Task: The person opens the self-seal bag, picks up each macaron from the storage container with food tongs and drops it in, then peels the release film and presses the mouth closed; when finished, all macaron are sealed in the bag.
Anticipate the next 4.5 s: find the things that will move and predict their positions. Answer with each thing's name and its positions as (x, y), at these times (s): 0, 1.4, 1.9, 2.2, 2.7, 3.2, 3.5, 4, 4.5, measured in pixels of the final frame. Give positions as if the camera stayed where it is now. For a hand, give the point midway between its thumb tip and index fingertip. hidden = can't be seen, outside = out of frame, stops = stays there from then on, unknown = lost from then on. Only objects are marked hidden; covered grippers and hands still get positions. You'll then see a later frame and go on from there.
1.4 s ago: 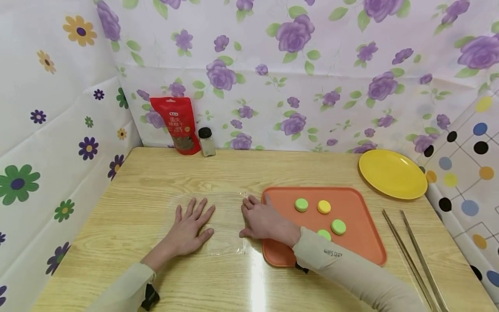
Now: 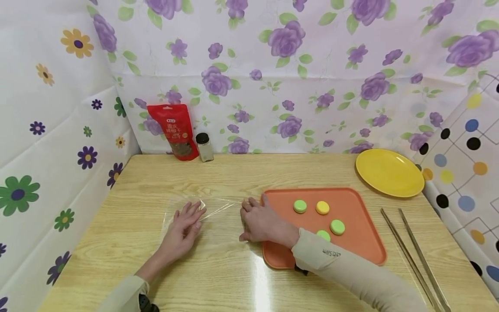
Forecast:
metal food tongs: (417, 263) (416, 257) (404, 246) (401, 248) (394, 245) (393, 244) (387, 238) (339, 221) (275, 215)
green macaron: (337, 227) (337, 227) (337, 227) (337, 227) (337, 227) (338, 225) (331, 222) (288, 216) (229, 218)
right hand: (237, 223) (403, 238) (391, 236) (379, 239) (371, 237) (371, 235) (364, 230) (320, 217) (260, 215)

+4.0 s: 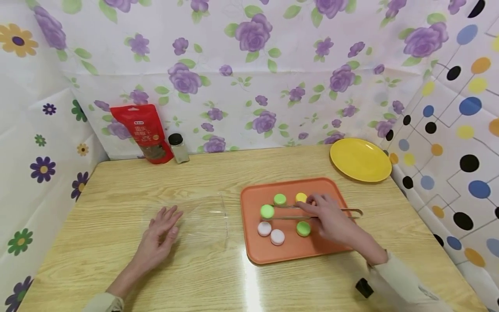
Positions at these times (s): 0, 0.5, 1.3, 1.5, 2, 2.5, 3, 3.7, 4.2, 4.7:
metal food tongs: (315, 212) (253, 212) (216, 221) (212, 223) (211, 223) (229, 221) (282, 212) (348, 211) (349, 209) (346, 206)
green macaron: (267, 211) (208, 220) (174, 234) (164, 235) (166, 243) stops
right hand: (298, 209) (239, 213) (207, 222) (204, 224) (204, 225) (224, 220) (272, 210) (331, 210) (334, 205) (329, 204)

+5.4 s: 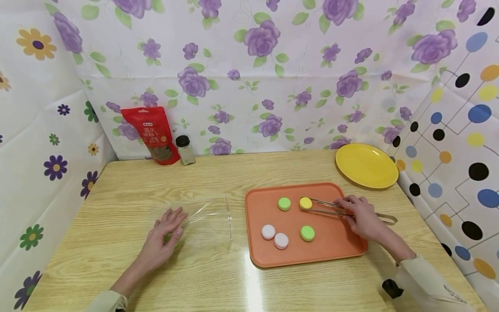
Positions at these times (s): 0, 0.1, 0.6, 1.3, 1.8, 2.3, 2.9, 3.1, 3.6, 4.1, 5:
metal food tongs: (351, 211) (351, 211) (341, 209) (295, 213) (259, 213) (231, 218) (218, 221) (214, 221) (213, 220) (228, 220) (294, 222)
yellow macaron: (306, 203) (306, 203) (296, 203) (251, 215) (215, 217) (189, 224) (180, 224) hidden hidden hidden hidden
right hand: (333, 208) (334, 208) (325, 207) (281, 212) (247, 212) (222, 217) (207, 219) (205, 219) (204, 220) (220, 217) (280, 218)

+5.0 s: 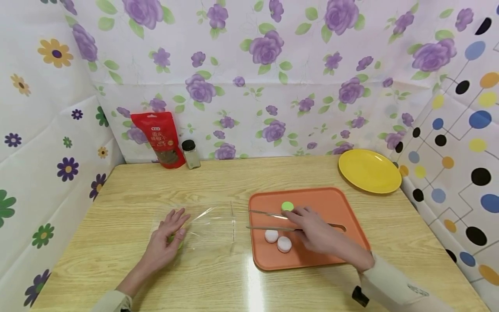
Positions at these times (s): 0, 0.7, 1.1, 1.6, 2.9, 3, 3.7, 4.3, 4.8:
metal food tongs: (297, 224) (347, 233) (361, 240) (361, 243) (348, 241) (343, 239) (300, 228) (266, 221) (241, 218)
green macaron: (310, 237) (310, 237) (310, 237) (311, 236) (299, 232) (295, 232) (254, 227) (222, 225) (199, 221)
right hand: (283, 221) (329, 230) (342, 237) (340, 240) (328, 236) (323, 235) (284, 225) (253, 219) (229, 217)

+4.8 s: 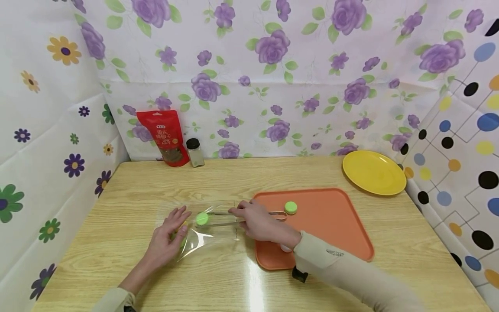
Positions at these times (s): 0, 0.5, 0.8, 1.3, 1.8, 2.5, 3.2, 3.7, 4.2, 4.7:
metal food tongs: (244, 218) (233, 215) (230, 217) (226, 218) (235, 219) (284, 219) (325, 216) (339, 219) (338, 218) (335, 218)
green macaron: (203, 219) (194, 212) (192, 211) stops
right hand: (232, 216) (223, 213) (219, 214) (216, 214) (230, 218) (273, 217) (311, 212) (322, 214) (322, 215) (318, 214)

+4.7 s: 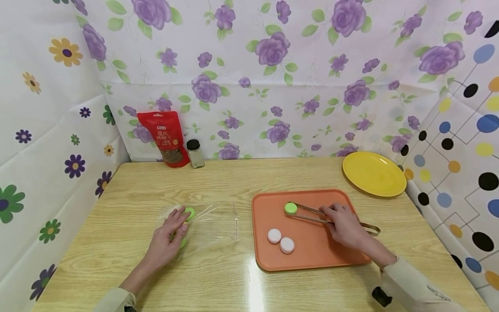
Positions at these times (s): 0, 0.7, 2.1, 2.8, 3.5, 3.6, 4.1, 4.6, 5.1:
metal food tongs: (334, 219) (334, 219) (294, 218) (235, 226) (239, 227) (240, 227) (230, 232) (240, 229) (292, 225)
green macaron: (291, 209) (291, 208) (251, 214) (195, 236) (199, 242) (200, 243) (191, 246) stops
right hand: (318, 216) (318, 216) (280, 215) (227, 226) (229, 229) (230, 229) (223, 232) (234, 227) (279, 224)

